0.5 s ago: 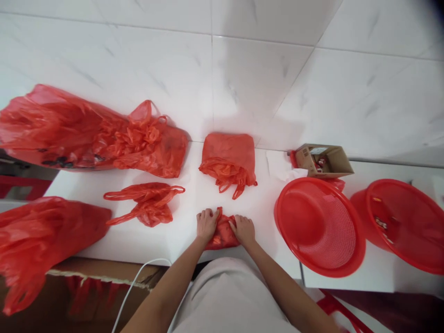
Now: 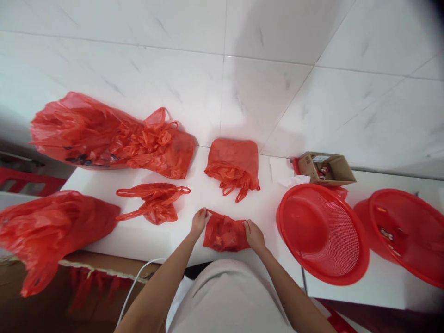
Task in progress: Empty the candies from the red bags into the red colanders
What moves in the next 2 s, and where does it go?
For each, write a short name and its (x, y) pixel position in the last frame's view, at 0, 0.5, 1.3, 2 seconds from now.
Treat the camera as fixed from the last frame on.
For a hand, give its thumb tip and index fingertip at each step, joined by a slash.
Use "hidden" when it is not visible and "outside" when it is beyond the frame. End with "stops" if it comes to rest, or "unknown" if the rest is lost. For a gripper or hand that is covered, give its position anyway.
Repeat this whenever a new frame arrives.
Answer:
small folded red plastic bag: (225, 233) (227, 234) (187, 222) (155, 213)
right hand: (246, 223)/(245, 230) (247, 219)/(247, 227) (243, 246)/(247, 252) (237, 245)/(243, 252)

